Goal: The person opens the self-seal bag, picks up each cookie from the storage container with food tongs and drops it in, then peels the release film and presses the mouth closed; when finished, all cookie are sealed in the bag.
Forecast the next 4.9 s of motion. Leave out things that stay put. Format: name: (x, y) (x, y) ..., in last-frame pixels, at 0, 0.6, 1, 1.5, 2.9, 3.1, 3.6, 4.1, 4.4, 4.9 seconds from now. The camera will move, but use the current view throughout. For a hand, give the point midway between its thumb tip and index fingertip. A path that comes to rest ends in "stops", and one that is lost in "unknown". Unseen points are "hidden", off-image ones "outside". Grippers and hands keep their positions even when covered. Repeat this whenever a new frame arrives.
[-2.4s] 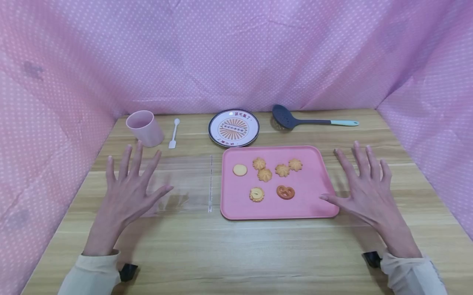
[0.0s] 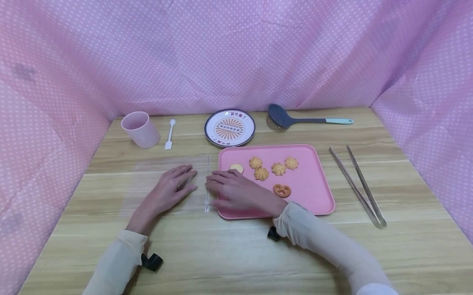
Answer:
left hand: (192, 181) (193, 182) (191, 181) (185, 176) (173, 172) stops
right hand: (204, 195) (203, 196) (202, 197) (202, 197) (237, 172) (246, 170) (286, 170) (323, 172) (347, 173) (361, 181)

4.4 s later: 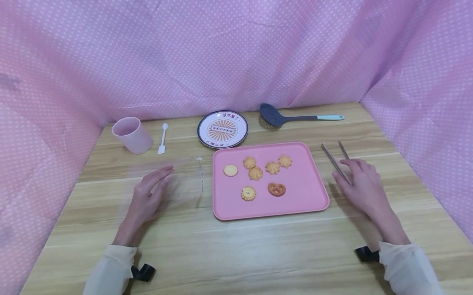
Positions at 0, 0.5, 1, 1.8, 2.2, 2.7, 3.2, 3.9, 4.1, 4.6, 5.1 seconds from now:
metal food tongs: (347, 174) (350, 178) (351, 178) (340, 172) (324, 172) (300, 177) (282, 178) (273, 180) stops
right hand: (338, 168) (353, 176) (353, 177) (342, 173) (323, 173) (298, 178) (278, 180) (266, 183) stops

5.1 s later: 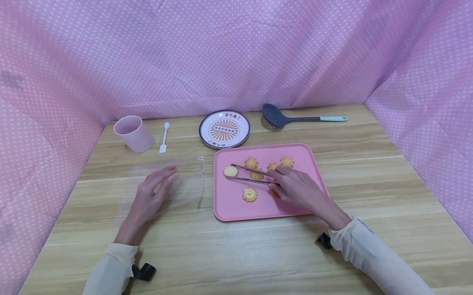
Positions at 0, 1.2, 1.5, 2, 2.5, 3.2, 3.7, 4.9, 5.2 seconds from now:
metal food tongs: (273, 181) (242, 181) (231, 182) (218, 184) (216, 183) (251, 178) (281, 174) (291, 175) (290, 175)
plain round cookie: (231, 171) (197, 177) (187, 179) (176, 183) stops
right hand: (268, 182) (235, 184) (225, 185) (214, 188) (212, 187) (246, 180) (276, 175) (287, 177) (286, 177)

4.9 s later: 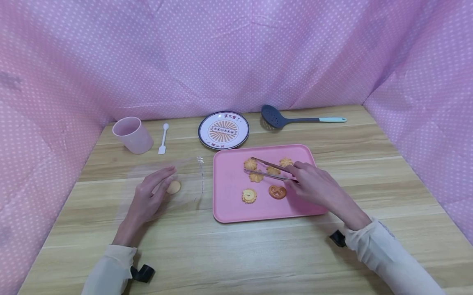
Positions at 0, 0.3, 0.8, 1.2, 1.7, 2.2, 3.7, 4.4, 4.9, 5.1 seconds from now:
metal food tongs: (290, 176) (289, 176) (289, 176) (289, 177) (287, 177) (285, 176) (248, 182) (225, 185) (217, 186) (217, 186)
flower-shaped cookie: (251, 165) (250, 165) (250, 165) (248, 165) (246, 165) (243, 165) (204, 176) (183, 180) (176, 185) (176, 185)
right hand: (286, 179) (286, 179) (286, 180) (285, 180) (284, 180) (282, 180) (243, 185) (221, 188) (213, 190) (212, 190)

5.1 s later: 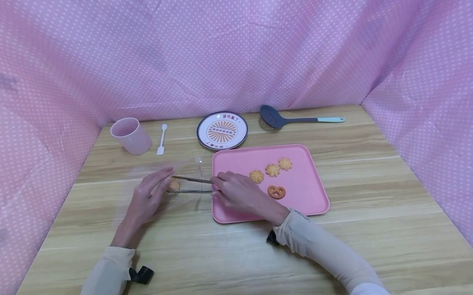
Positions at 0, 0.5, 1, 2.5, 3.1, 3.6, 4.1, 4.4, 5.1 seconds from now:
metal food tongs: (216, 187) (224, 186) (248, 183) (301, 188) (301, 189) (301, 188) (293, 185) (286, 182) (259, 179)
flower-shaped cookie: (256, 176) (256, 176) (256, 176) (256, 176) (256, 176) (256, 175) (248, 174) (239, 173) (213, 175)
right hand: (210, 191) (218, 188) (241, 185) (299, 191) (299, 192) (300, 191) (293, 188) (284, 185) (257, 181)

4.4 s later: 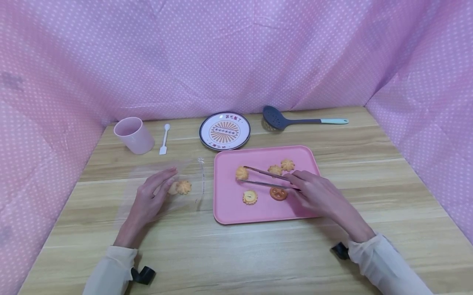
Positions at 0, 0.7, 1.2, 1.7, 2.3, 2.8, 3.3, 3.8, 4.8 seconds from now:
metal food tongs: (288, 184) (262, 180) (243, 182) (224, 184) (233, 185) (265, 181) (292, 181) (311, 186) (317, 191)
flower-shaped cookie: (242, 174) (215, 175) (197, 178) (179, 184) (176, 194) stops
right hand: (287, 187) (260, 182) (239, 184) (219, 187) (228, 187) (261, 183) (288, 183) (310, 187) (315, 193)

